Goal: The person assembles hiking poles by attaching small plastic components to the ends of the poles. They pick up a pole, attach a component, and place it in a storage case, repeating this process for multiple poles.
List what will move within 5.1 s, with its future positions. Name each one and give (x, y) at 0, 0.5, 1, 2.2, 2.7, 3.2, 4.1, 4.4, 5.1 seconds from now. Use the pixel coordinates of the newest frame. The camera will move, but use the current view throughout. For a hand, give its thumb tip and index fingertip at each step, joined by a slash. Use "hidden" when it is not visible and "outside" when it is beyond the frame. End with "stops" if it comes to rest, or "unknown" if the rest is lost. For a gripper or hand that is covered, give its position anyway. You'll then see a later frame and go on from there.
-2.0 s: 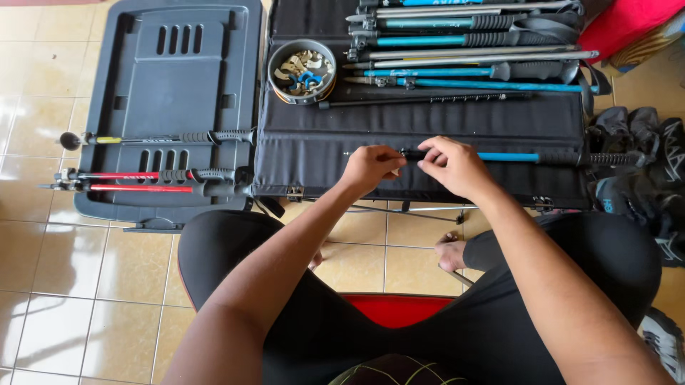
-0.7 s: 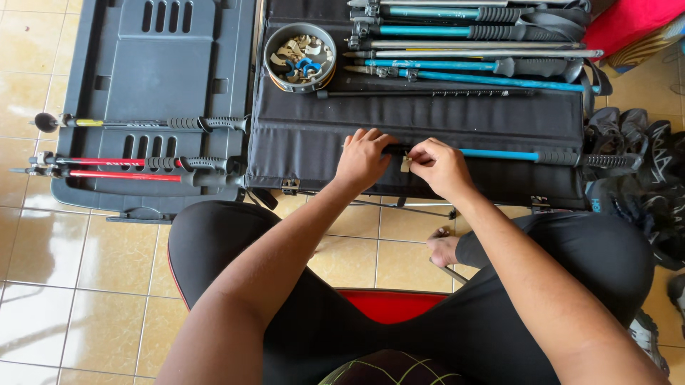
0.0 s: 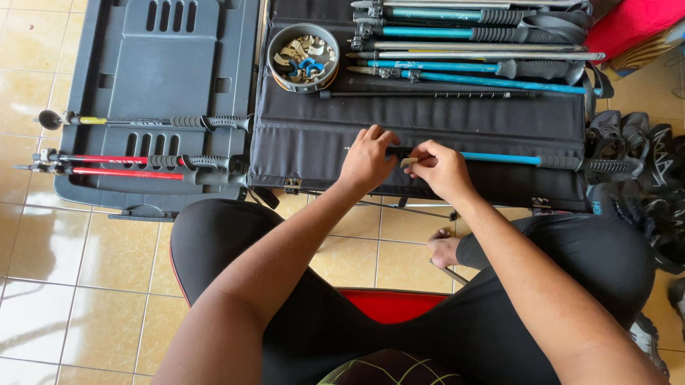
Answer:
small thumb nut: hidden hidden hidden hidden hidden hidden hidden (329, 47) (411, 146)
left hand: (393, 158)/(395, 144) (389, 157)/(394, 147) (390, 156)/(393, 147) (392, 160)/(393, 143) (374, 136)/(372, 126) (324, 53)/(329, 52) (336, 66)/(331, 62) (337, 53)/(334, 41) (408, 149)/(405, 140)
right hand: (411, 167)/(409, 157) (408, 163)/(413, 158) (414, 154)/(412, 150) (422, 157)/(423, 154) (425, 151)/(426, 148) (433, 142)/(431, 141) (433, 143)/(431, 141) (434, 138)/(434, 137) (414, 159)/(414, 141)

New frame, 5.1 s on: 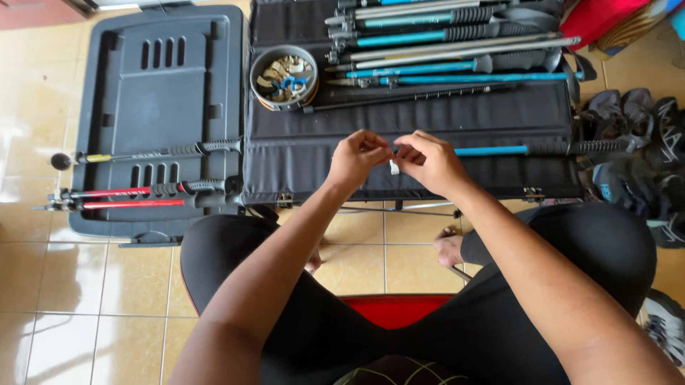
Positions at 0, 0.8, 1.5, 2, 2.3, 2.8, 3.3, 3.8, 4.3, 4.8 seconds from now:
small thumb nut: (392, 148) (406, 145) (403, 143) (397, 147) stops
left hand: (390, 152)/(387, 143) (381, 172)/(393, 158) (389, 163)/(395, 158) stops
right hand: (397, 160)/(394, 143) (405, 139)/(402, 135) (402, 143)/(400, 138) (399, 147)/(396, 142) (398, 148)/(396, 143) (393, 148)/(392, 144) stops

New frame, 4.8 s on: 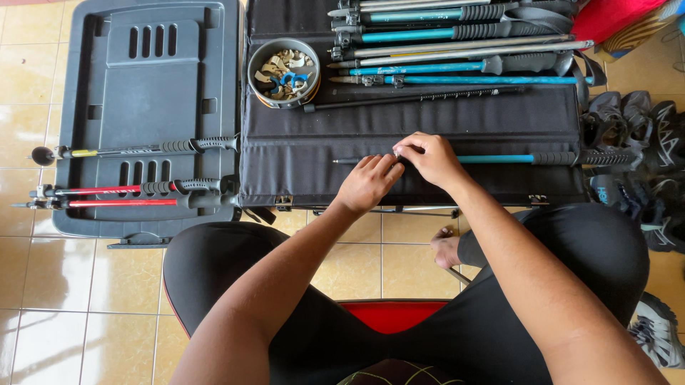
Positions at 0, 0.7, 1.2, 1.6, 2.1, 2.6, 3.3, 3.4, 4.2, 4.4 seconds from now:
left hand: (398, 171)/(399, 168) (396, 172)/(392, 164) (392, 169)/(384, 157) (393, 168)/(387, 162) stops

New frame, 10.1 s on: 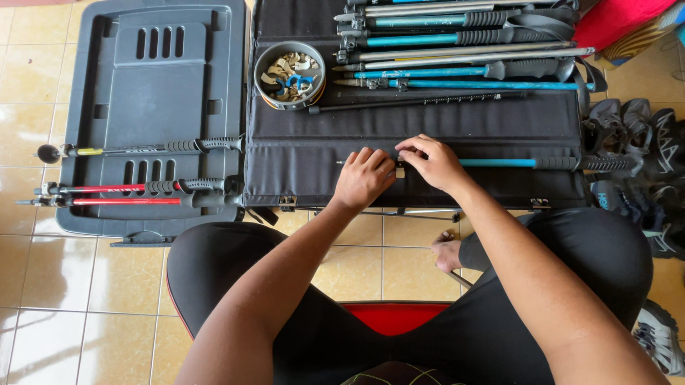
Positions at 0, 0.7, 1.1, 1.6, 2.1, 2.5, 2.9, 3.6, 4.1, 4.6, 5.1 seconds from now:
beige plastic lock lever: (400, 172) (402, 173) (402, 173) (402, 174) (402, 174) (403, 171) (403, 172) (403, 173) (403, 167) (402, 159) (402, 169)
left hand: (398, 170)/(386, 170) (398, 164)/(392, 170) (399, 165)/(392, 170) (399, 167)/(391, 172) (399, 165)/(392, 170) (400, 165)/(392, 170) (400, 165)/(393, 168) (400, 166)/(393, 168) (399, 165)/(390, 168) (404, 164)/(389, 142) (403, 181)/(389, 161)
right hand: (399, 154)/(398, 151) (398, 154)/(396, 154) (397, 155)/(396, 153) (397, 158)/(399, 155) (395, 156)/(400, 156) (401, 156)/(396, 153) (398, 156)/(400, 155) (397, 156)/(399, 156) (413, 169)/(411, 156) (412, 165)/(414, 154) (407, 174)/(406, 160)

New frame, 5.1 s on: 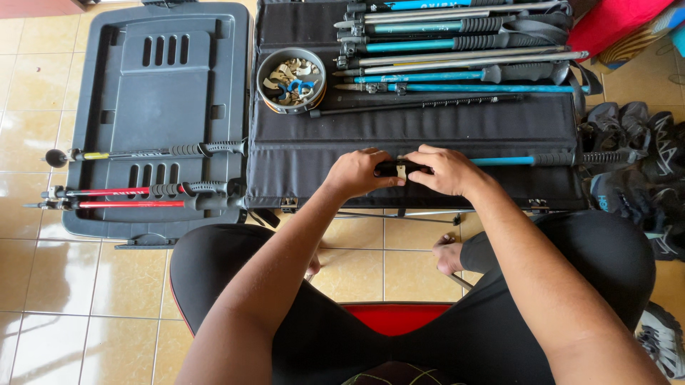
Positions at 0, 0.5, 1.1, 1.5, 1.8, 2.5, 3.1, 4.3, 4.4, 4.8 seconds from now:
blue hiking pole with gray grip: (487, 161) (488, 162) (486, 165) (487, 165) (488, 164) (489, 163) (485, 165) (470, 166) stops
left hand: (402, 183)/(389, 164) (397, 182)/(388, 167) (386, 171)/(383, 161) (386, 171)/(385, 162) (388, 172)/(387, 161) (380, 174)/(382, 160) (371, 160)/(375, 150) (316, 81)/(304, 79) (305, 77)/(305, 78) (312, 59)/(313, 57)
right hand: (406, 176)/(405, 162) (400, 176)/(404, 166) (407, 173)/(408, 160) (410, 173)/(410, 162) (410, 173)/(409, 163) (414, 173)/(413, 166) (416, 182)/(413, 163) (417, 155)/(412, 130) (417, 155)/(410, 131) (414, 153)/(410, 137)

